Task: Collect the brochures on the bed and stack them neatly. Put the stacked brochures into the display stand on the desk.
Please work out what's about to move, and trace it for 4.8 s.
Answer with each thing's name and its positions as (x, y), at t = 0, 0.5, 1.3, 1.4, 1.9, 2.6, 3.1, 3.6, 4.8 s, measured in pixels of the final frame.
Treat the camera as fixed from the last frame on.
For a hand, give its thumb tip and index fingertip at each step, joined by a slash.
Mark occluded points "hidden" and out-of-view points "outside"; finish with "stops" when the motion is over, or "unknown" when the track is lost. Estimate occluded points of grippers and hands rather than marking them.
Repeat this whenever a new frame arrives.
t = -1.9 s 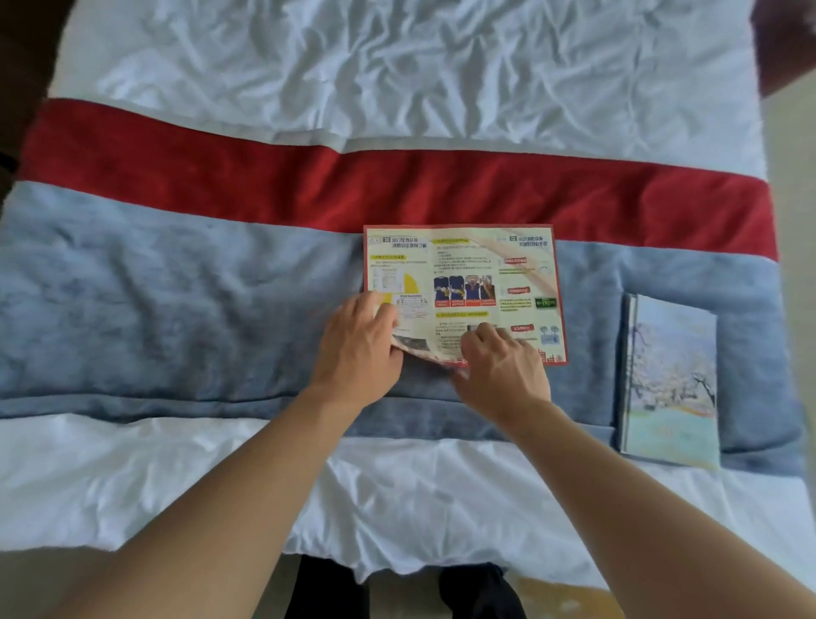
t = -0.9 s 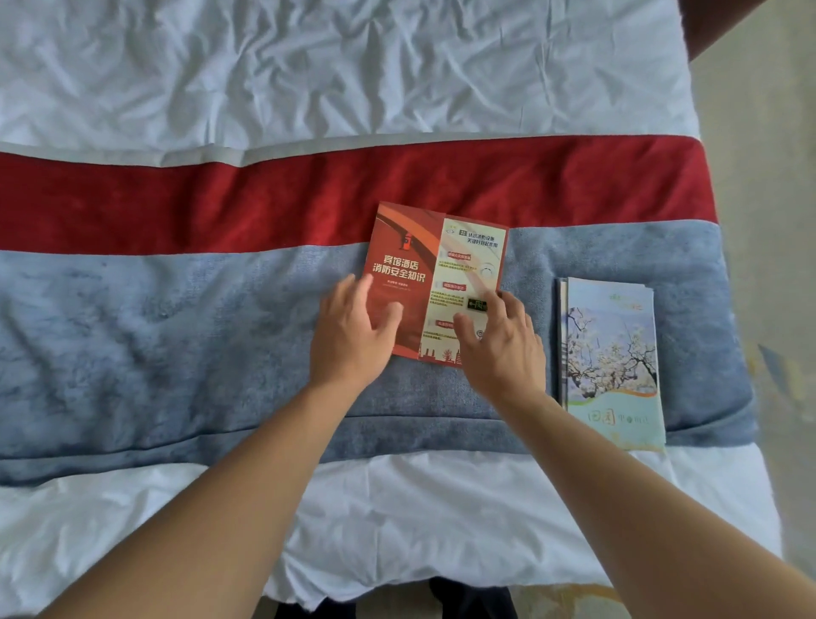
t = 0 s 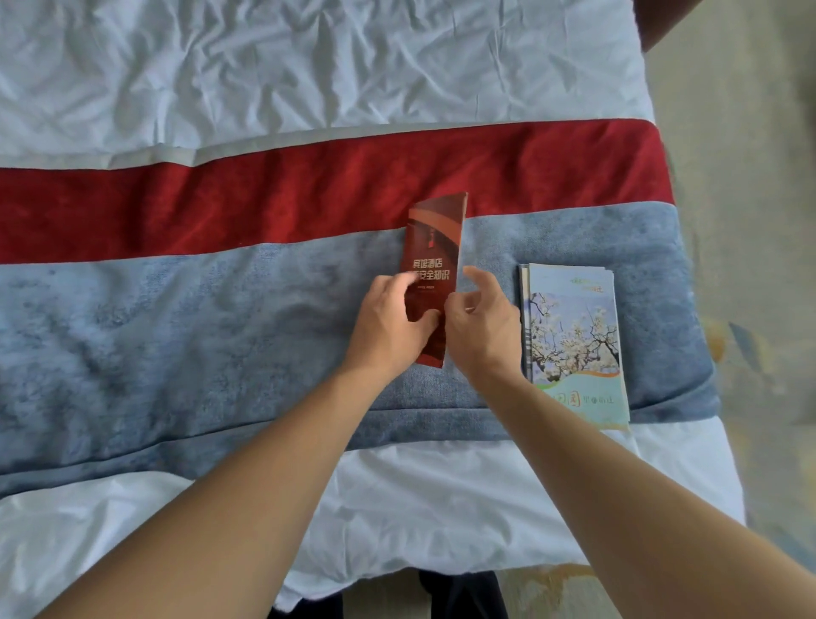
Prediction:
red tri-fold fire safety leaflet: (435, 274) (531, 319) (583, 355) (581, 354) (576, 351) (572, 351) (570, 351) (573, 349) (603, 274)
light blue blossom-cover brochures: (575, 345) (575, 345) (575, 345) (575, 345) (575, 345) (598, 384) (586, 302) (591, 338) (627, 266)
left hand: (433, 311)/(416, 275) (514, 346)/(509, 303) (575, 385)/(572, 329) (575, 377)/(576, 321) (573, 361)/(568, 311) (565, 392)/(562, 313) (565, 386)/(562, 315) (559, 353)/(530, 287) (580, 275)/(581, 205)
right hand: (459, 294)/(465, 270) (577, 336)/(571, 304) (612, 376)/(613, 330) (602, 379)/(603, 324) (586, 364)/(587, 300) (587, 324)/(582, 297) (602, 353)/(586, 316) (597, 360)/(604, 296) (645, 282)/(642, 215)

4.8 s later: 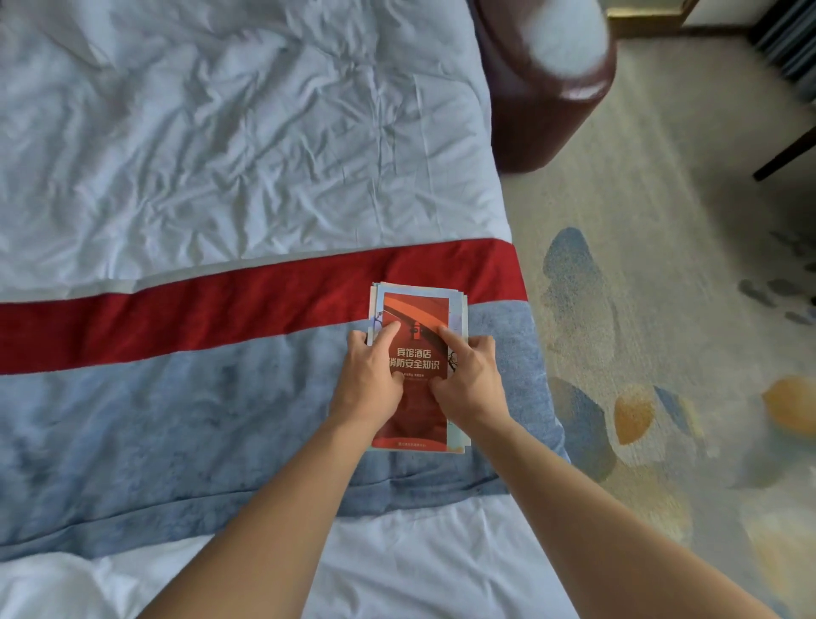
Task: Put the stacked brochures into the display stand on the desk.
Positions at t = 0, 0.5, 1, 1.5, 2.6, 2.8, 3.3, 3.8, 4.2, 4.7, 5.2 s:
red tri-fold fire safety leaflet: (413, 370) (366, 179) outside hidden hidden hidden outside outside outside outside outside
light blue blossom-cover brochures: (454, 357) (442, 143) outside outside outside outside outside outside outside outside outside
left hand: (396, 371)/(393, 318) (333, 169)/(323, 59) outside unknown
right hand: (443, 375)/(441, 324) (420, 163)/(408, 57) outside unknown

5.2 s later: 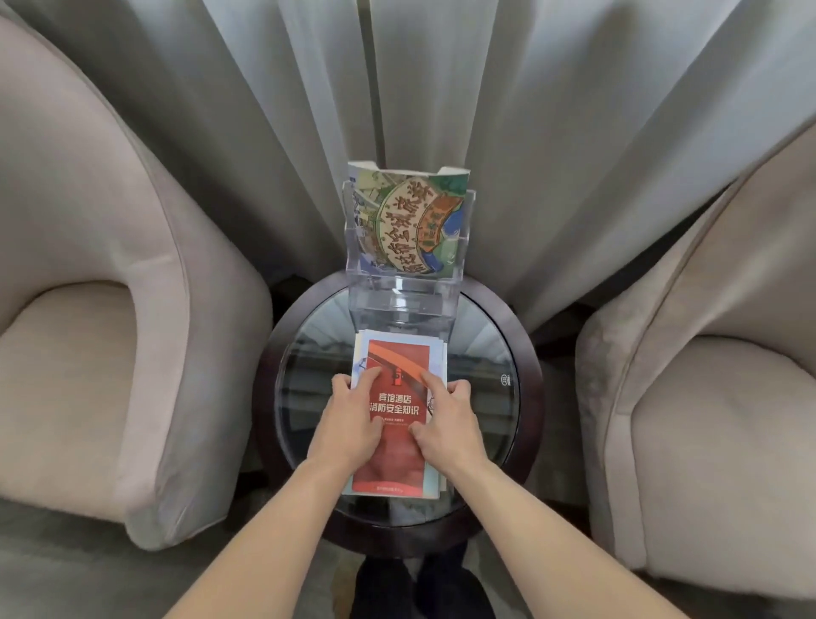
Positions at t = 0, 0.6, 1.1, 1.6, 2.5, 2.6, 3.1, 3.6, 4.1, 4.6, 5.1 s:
red tri-fold fire safety leaflet: (394, 416) (376, 408) (373, 414) (375, 417) (342, 359) (330, 320) (331, 114) (370, 185) (377, 203) (381, 225) (381, 225)
light blue blossom-cover brochures: (433, 389) (412, 377) (409, 379) (349, 389) (314, 342) (301, 306) (293, 112) (337, 183) (351, 198) (353, 220) (353, 220)
left hand: (377, 415)/(376, 367) (370, 421)/(372, 381) (373, 410)/(358, 385) (359, 411)/(359, 391) (349, 348)/(348, 355) (345, 322)/(343, 332) (352, 194)/(349, 200) (365, 246)/(364, 245) (361, 266)/(353, 258) (365, 380)/(357, 369) (365, 408)/(365, 399)
right hand: (420, 422)/(416, 370) (406, 430)/(414, 386) (405, 426)/(432, 392) (415, 421)/(430, 404) (422, 353)/(427, 351) (421, 328)/(427, 325) (447, 207)/(454, 196) (441, 249)/(445, 243) (441, 260)/(465, 239) (425, 386)/(443, 371) (417, 410)/(424, 405)

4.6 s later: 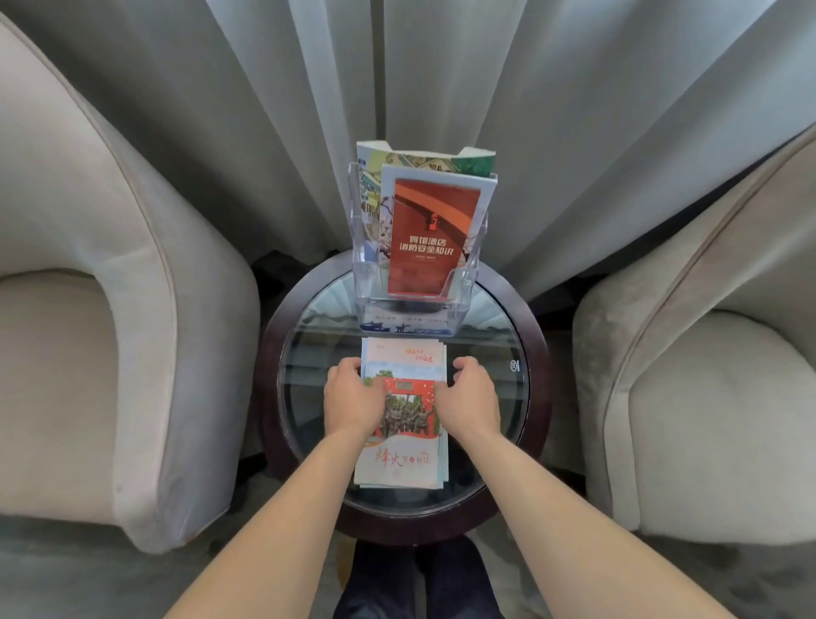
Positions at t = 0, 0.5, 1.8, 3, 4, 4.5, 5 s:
pink brochures with red monument picture: (404, 412) (402, 412) (407, 338) (427, 283) (422, 274) stops
white-blue brochures with horseman silhouette: hidden hidden (415, 448) (415, 448) (403, 409) (405, 399) (423, 337)
left hand: (376, 375)/(365, 363) (376, 403)/(375, 393) (384, 357)/(360, 323) (409, 296)/(393, 261) (387, 396)/(369, 378) (384, 375)/(369, 361) (389, 321)/(369, 293)
right hand: (439, 379)/(455, 362) (430, 402)/(436, 396) (428, 357)/(448, 325) (442, 307)/(467, 266) (430, 407)/(450, 384) (426, 393)/(435, 378) (448, 344)/(465, 314)

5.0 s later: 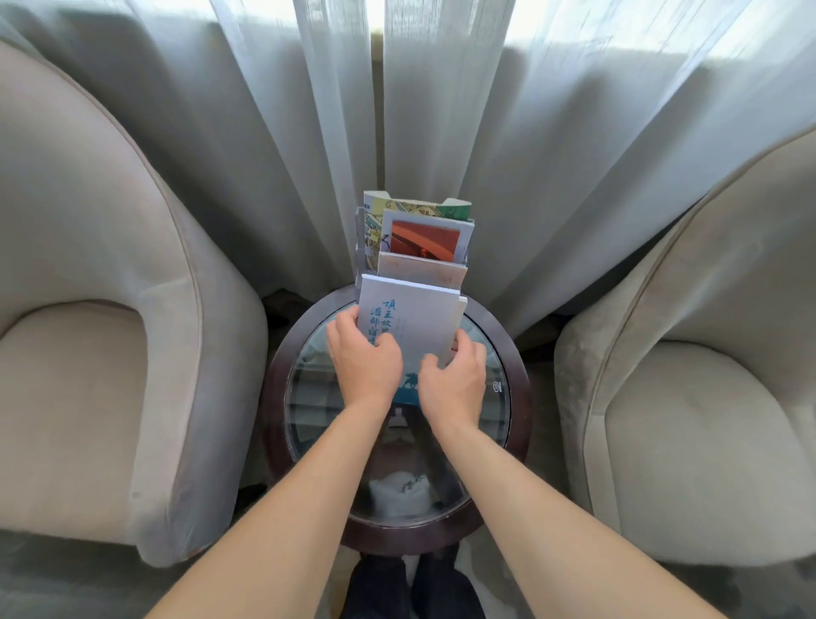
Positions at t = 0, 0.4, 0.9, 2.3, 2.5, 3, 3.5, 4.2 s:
white-blue brochures with horseman silhouette: (408, 336) (424, 263) (413, 282) (412, 285) (408, 284) (415, 285) (416, 285) (424, 285)
left hand: (384, 334)/(368, 311) (378, 274)/(370, 241) (381, 302)/(371, 273) (385, 300)/(377, 265) (384, 296)/(377, 269) (393, 301)/(377, 260) (387, 289)/(381, 270) (391, 270)/(385, 266)
right hand: (434, 355)/(448, 331) (459, 300)/(473, 260) (449, 326)/(460, 287) (437, 319)/(458, 288) (436, 311)/(457, 281) (437, 313)/(462, 282) (434, 306)/(465, 274) (450, 291)/(468, 267)

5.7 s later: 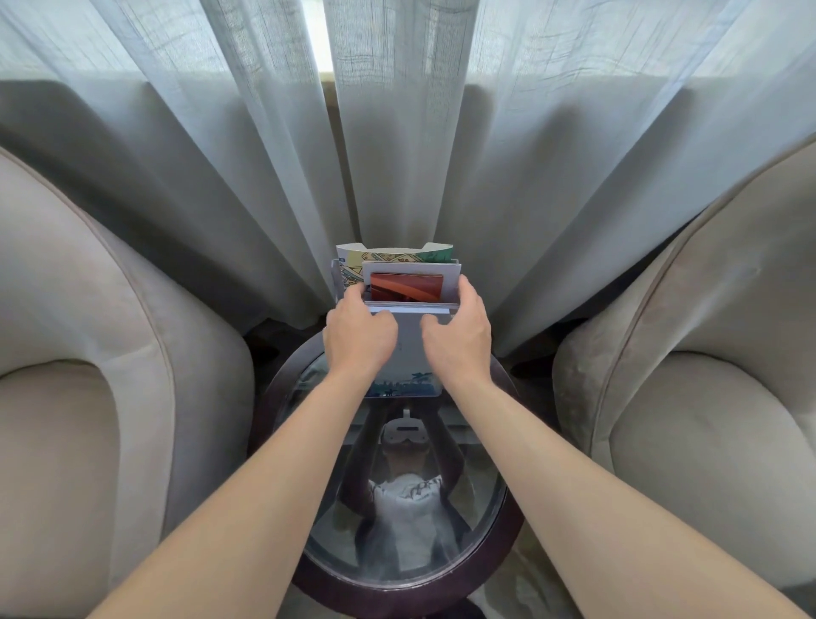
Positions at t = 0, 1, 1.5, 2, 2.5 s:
left hand: (387, 308)/(369, 284) (390, 299)/(391, 294) (392, 300)/(389, 301) (335, 325)/(341, 324) (339, 335)/(339, 320)
right hand: (429, 315)/(457, 276) (434, 309)/(453, 277) (426, 317)/(449, 277) (416, 339)/(462, 308) (402, 372)/(433, 329)

